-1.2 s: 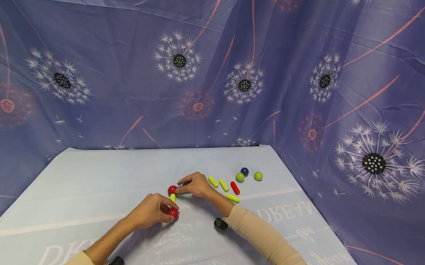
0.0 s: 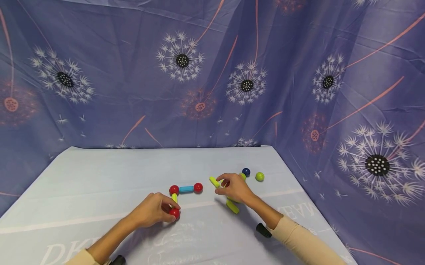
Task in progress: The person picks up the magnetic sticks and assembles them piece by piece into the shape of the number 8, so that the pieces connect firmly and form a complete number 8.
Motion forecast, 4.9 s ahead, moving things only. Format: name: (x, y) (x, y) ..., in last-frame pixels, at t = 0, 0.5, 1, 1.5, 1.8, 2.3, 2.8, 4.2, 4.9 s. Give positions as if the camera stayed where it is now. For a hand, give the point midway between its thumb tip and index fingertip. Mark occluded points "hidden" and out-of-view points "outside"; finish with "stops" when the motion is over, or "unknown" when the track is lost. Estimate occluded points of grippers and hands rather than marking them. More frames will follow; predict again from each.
yellow magnetic stick: (232, 207) (232, 207) (232, 206) (232, 206) (230, 207) (216, 206) (203, 208) (187, 211) (187, 212)
right hand: (216, 188) (228, 200) (231, 208) (231, 209) (230, 209) (216, 210) (202, 211) (186, 215) (186, 216)

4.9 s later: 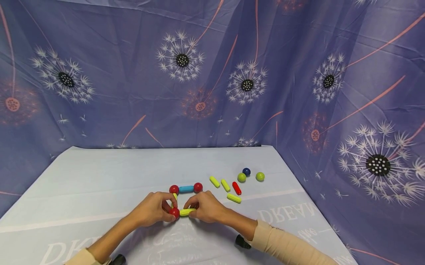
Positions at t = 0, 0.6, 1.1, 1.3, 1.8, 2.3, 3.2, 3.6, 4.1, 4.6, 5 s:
green magnetic ball: (260, 177) (260, 177) (260, 177) (260, 177) (260, 177) (260, 177) (260, 177) (260, 177) (260, 177) (259, 173) (248, 170)
right hand: (186, 215) (186, 215) (199, 197) (209, 189) (235, 174) (252, 169) (260, 174) (260, 176) (261, 177) (259, 174) (249, 171)

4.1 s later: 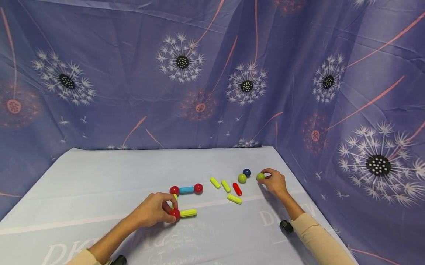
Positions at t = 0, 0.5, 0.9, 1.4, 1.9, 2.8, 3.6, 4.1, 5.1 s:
green magnetic ball: (260, 177) (259, 174) (249, 171) (232, 176) (220, 186) (206, 205) (202, 211) stops
right hand: (261, 177) (260, 174) (249, 172) (231, 178) (219, 189) (203, 209) (199, 214) (199, 214) (211, 186)

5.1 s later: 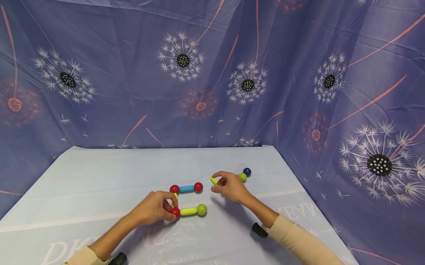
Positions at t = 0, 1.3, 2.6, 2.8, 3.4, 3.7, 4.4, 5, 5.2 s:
yellow magnetic stick: (214, 180) (214, 180) (215, 178) (213, 179) (206, 189) (191, 203) (188, 207) (190, 202) (190, 203)
right hand: (212, 185) (212, 182) (213, 179) (211, 181) (205, 188) (204, 190) (189, 204) stops

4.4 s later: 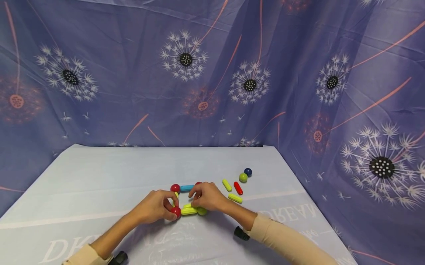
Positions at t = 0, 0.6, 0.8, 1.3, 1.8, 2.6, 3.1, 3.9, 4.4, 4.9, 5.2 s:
red magnetic ball: (176, 212) (176, 212) (176, 212) (176, 213) (176, 212) (176, 212) (176, 212) (176, 212) (176, 212) (177, 204) (177, 197)
red magnetic ball: (175, 188) (175, 188) (175, 188) (175, 188) (175, 188) (175, 188) (175, 188) (175, 188) (175, 188) (177, 182) (176, 177)
blue magnetic stick: (187, 188) (187, 188) (187, 188) (187, 188) (187, 188) (187, 188) (187, 188) (187, 188) (187, 188) (188, 182) (187, 176)
yellow magnetic stick: (177, 196) (177, 196) (177, 196) (177, 196) (177, 196) (177, 196) (177, 196) (177, 196) (177, 196) (177, 191) (177, 185)
yellow magnetic stick: (189, 211) (189, 211) (189, 211) (189, 211) (189, 211) (189, 211) (189, 211) (189, 211) (189, 211) (190, 202) (189, 196)
green magnetic ball: (202, 211) (202, 211) (202, 211) (202, 211) (202, 211) (202, 211) (202, 211) (202, 211) (203, 209) (202, 201) (201, 195)
yellow magnetic stick: (189, 206) (191, 201) (191, 202) (191, 202) (193, 195) (199, 194) (200, 195) (201, 196) (201, 197) (200, 190) (200, 184)
left hand: (176, 216) (176, 216) (176, 216) (176, 216) (176, 216) (176, 216) (176, 216) (176, 216) (176, 216) (176, 207) (176, 200)
right hand: (190, 203) (191, 202) (190, 203) (188, 204) (191, 198) (196, 194) (198, 190) (199, 192) (202, 204) (201, 199) (200, 193)

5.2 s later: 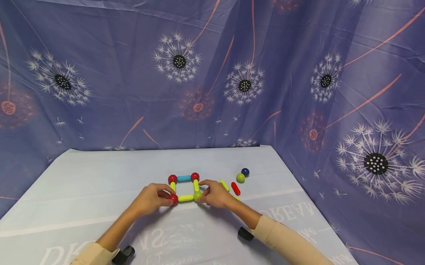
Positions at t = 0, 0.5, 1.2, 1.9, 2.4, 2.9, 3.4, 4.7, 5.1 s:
yellow magnetic stick: (225, 185) (225, 185) (225, 185) (225, 185) (223, 185) (222, 185) (221, 184) (196, 196) (188, 200)
left hand: (173, 202) (173, 192) stops
right hand: (197, 195) (198, 188) (201, 186) (220, 182) (222, 185) (222, 186) (220, 185) (195, 198) (187, 203)

